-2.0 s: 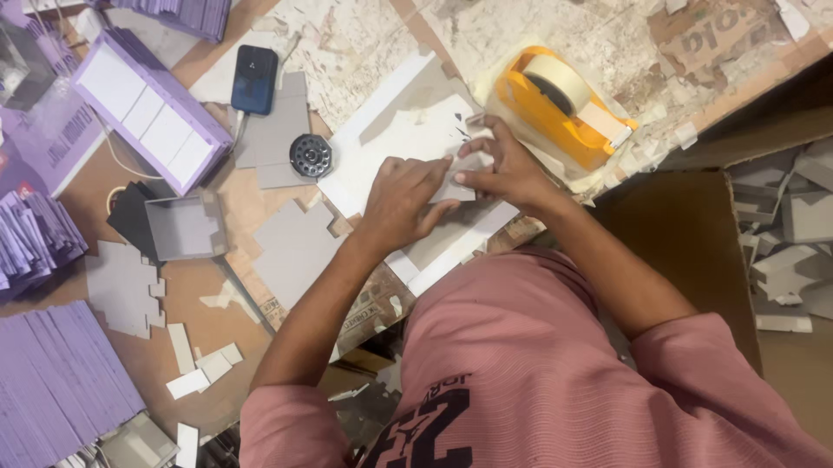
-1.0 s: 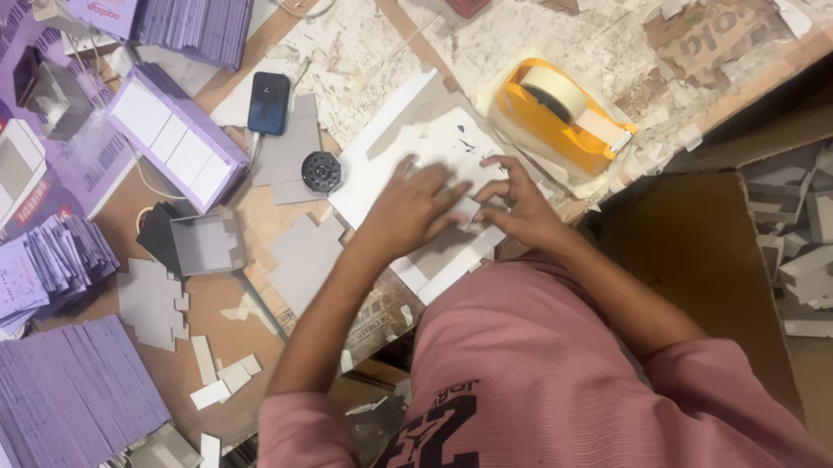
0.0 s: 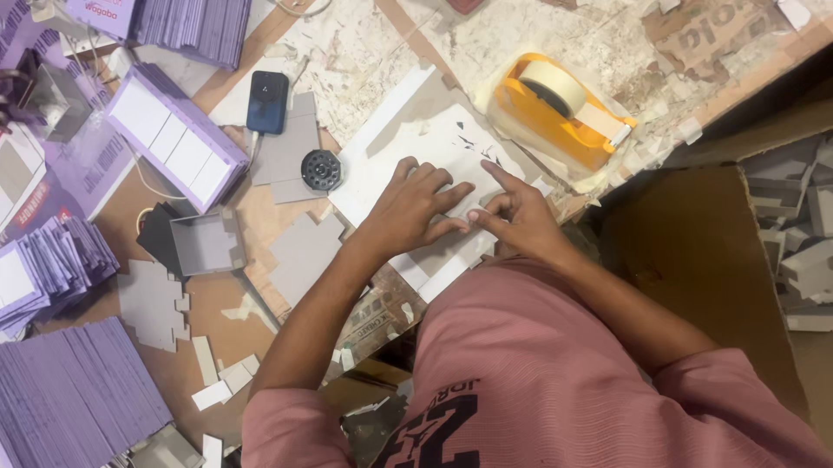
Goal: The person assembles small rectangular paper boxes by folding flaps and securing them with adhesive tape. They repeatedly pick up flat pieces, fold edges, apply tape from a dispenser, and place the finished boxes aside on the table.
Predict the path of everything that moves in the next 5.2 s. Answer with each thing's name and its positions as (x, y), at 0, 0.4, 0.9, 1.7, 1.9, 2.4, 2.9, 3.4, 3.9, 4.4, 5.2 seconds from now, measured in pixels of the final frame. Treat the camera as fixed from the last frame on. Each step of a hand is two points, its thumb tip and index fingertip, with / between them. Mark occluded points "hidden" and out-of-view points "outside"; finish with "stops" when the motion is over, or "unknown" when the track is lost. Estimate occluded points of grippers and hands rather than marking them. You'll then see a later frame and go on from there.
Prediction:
grey cardboard box blank: (308, 256) (308, 256) (308, 256) (308, 256) (303, 263) (313, 235) (425, 202) (405, 215) (430, 203) (418, 195) (421, 199)
left hand: (466, 231)/(469, 187) (468, 235)/(465, 169) (466, 237)/(468, 174) (343, 251)/(293, 225) (343, 243)/(317, 214) (326, 221)/(294, 193) (401, 215)/(405, 189) (402, 172)/(389, 163) (441, 203)/(447, 162) (421, 200)/(434, 159) (435, 208)/(434, 168)
right hand: (474, 216)/(483, 163) (463, 206)/(471, 221) (485, 214)/(478, 213) (691, 224)/(700, 204) (623, 185)/(632, 169) (499, 240)/(490, 202) (443, 214)/(426, 178) (444, 245)/(424, 196) (460, 206)/(436, 179) (461, 206)/(439, 165) (594, 119)/(606, 117)

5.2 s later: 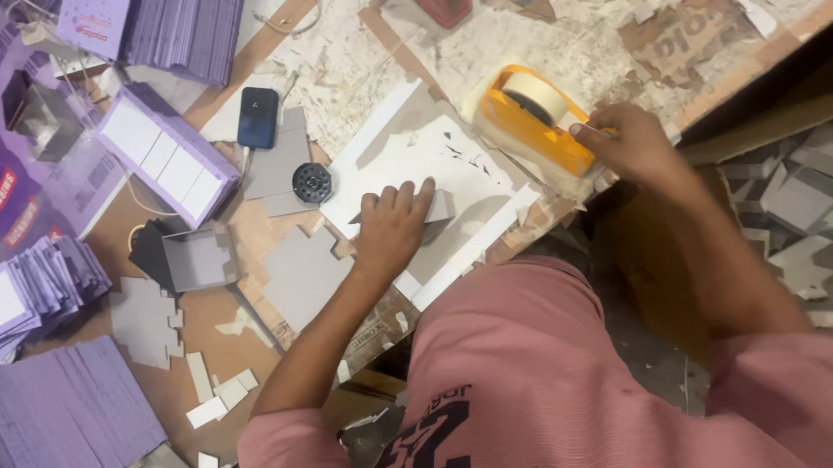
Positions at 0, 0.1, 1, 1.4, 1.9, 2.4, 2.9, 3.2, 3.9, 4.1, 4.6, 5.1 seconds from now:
left hand: (430, 218)/(428, 179) (428, 218)/(427, 181) (415, 214)/(424, 175) (417, 215)/(425, 178) (416, 215)/(425, 178) (414, 213)/(423, 179) (411, 214)/(421, 180) (410, 217)/(421, 183) (412, 218)/(422, 182) (412, 219)/(422, 180) (426, 223)/(424, 177) (433, 231)/(426, 190)
right hand: (581, 128)/(593, 126) (585, 128)/(592, 130) (588, 128)/(622, 104) (571, 131)/(585, 109) (573, 128)/(584, 137) (614, 139)/(625, 135) (626, 156)/(645, 152) (665, 147)/(665, 156) (614, 147)/(611, 146) (634, 164)/(631, 162) (604, 161)/(605, 150) (454, 205)/(450, 130)

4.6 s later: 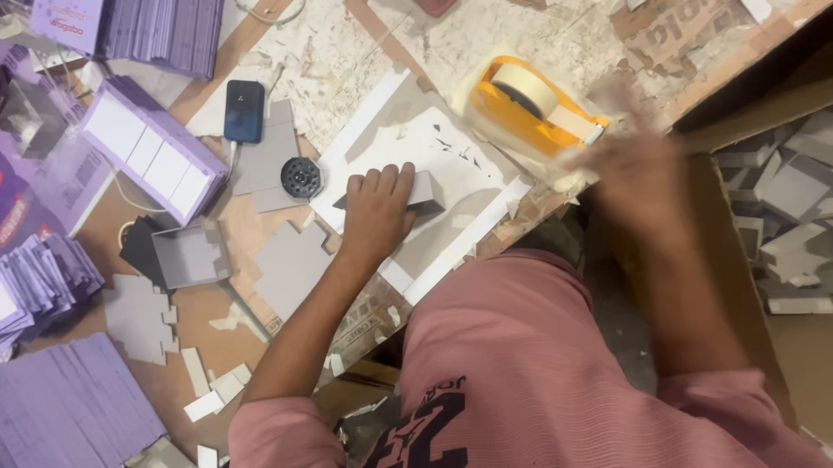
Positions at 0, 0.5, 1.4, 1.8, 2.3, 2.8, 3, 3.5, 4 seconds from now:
grey cardboard box blank: (405, 194) (405, 204) (403, 201) (393, 203) (414, 200) (434, 203) (435, 201) (437, 205) (437, 209)
left hand: (413, 213)/(409, 166) (420, 222)/(411, 180) (413, 215)/(399, 173) (391, 199)/(359, 163) (414, 207)/(401, 156) (443, 231)/(460, 187) (448, 232)/(456, 189) stops
right hand: (589, 148)/(590, 136) (439, 195)/(433, 118) (436, 188)/(429, 160) (422, 282)/(405, 227) (449, 229)/(444, 222) (462, 219)/(463, 211) (462, 217)/(462, 203) (488, 192)/(504, 153) (467, 205)/(491, 183)

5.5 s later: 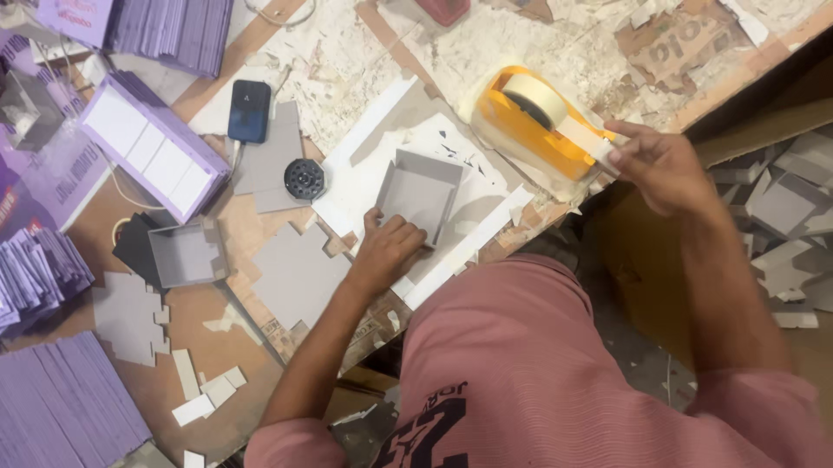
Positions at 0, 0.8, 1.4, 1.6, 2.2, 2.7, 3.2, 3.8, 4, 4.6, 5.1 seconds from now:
grey cardboard box blank: (419, 198) (422, 214) (418, 211) (416, 220) (426, 231) (427, 236) (422, 236) (415, 225) (400, 226) (416, 233) (417, 231)
left hand: (427, 253)/(422, 240) (419, 188)/(433, 159) (414, 176)/(422, 173) (406, 181)/(414, 179) (437, 246)/(439, 213) (439, 249)/(436, 211) (439, 250)/(427, 203) (431, 236)/(413, 202) (413, 212)/(376, 188) (428, 257)/(431, 214) (435, 249)/(425, 211)
right hand: (609, 148)/(609, 157) (584, 142)/(619, 88) (624, 141)/(646, 113) (686, 118)/(715, 89) (463, 216)/(477, 165) (456, 231)/(472, 152) (430, 226)/(433, 174) (451, 203)/(442, 169) (451, 219)/(457, 161) (445, 233)/(433, 191) (451, 235)/(447, 188)

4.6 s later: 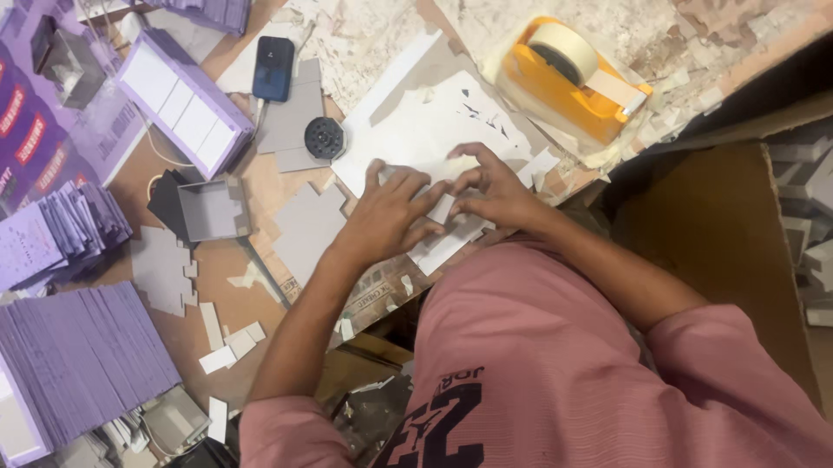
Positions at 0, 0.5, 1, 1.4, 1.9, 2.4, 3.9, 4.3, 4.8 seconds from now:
grey cardboard box blank: (427, 204) (428, 202) (422, 202) (427, 199) (786, 166) hidden hidden hidden hidden
grey cardboard box blank: (314, 233) (314, 233) (314, 233) (314, 233) (321, 229) (319, 223) (396, 188) (411, 166) (403, 184)
left hand: (438, 230)/(444, 184) (445, 222)/(438, 181) (441, 222)/(434, 179) (444, 224)/(429, 178) (352, 217)/(327, 187) (319, 202)/(309, 191) (374, 231)/(318, 220) (389, 192)/(379, 164) (387, 210)/(352, 175)
right hand: (458, 206)/(449, 161) (463, 208)/(463, 158) (435, 204)/(445, 165) (453, 197)/(448, 200) (774, 246)/(779, 229) (756, 156)/(771, 146) (470, 165)/(432, 149) (439, 162)/(421, 133) (453, 171)/(421, 154)

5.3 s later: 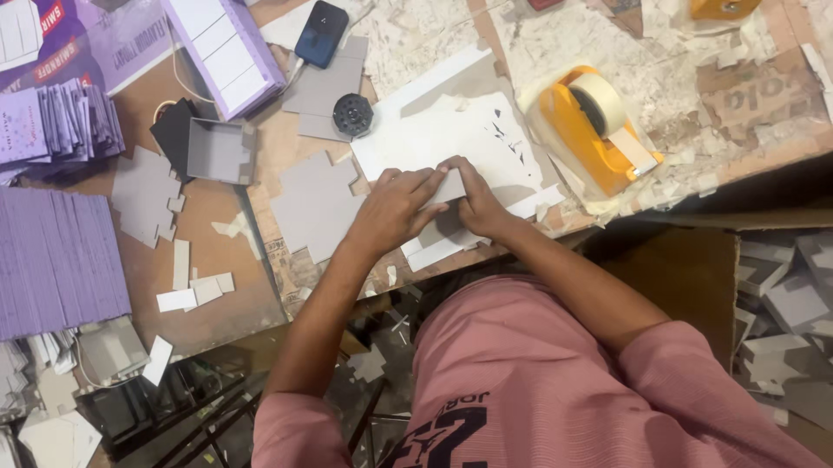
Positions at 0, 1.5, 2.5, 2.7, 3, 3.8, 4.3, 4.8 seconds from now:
right hand: (470, 200)/(443, 169) (672, 168)/(710, 119) (618, 153)/(693, 88) (620, 156)/(687, 95) (641, 145)/(692, 101) (670, 193)/(703, 189) (719, 193)/(773, 186) (461, 182)/(479, 148)

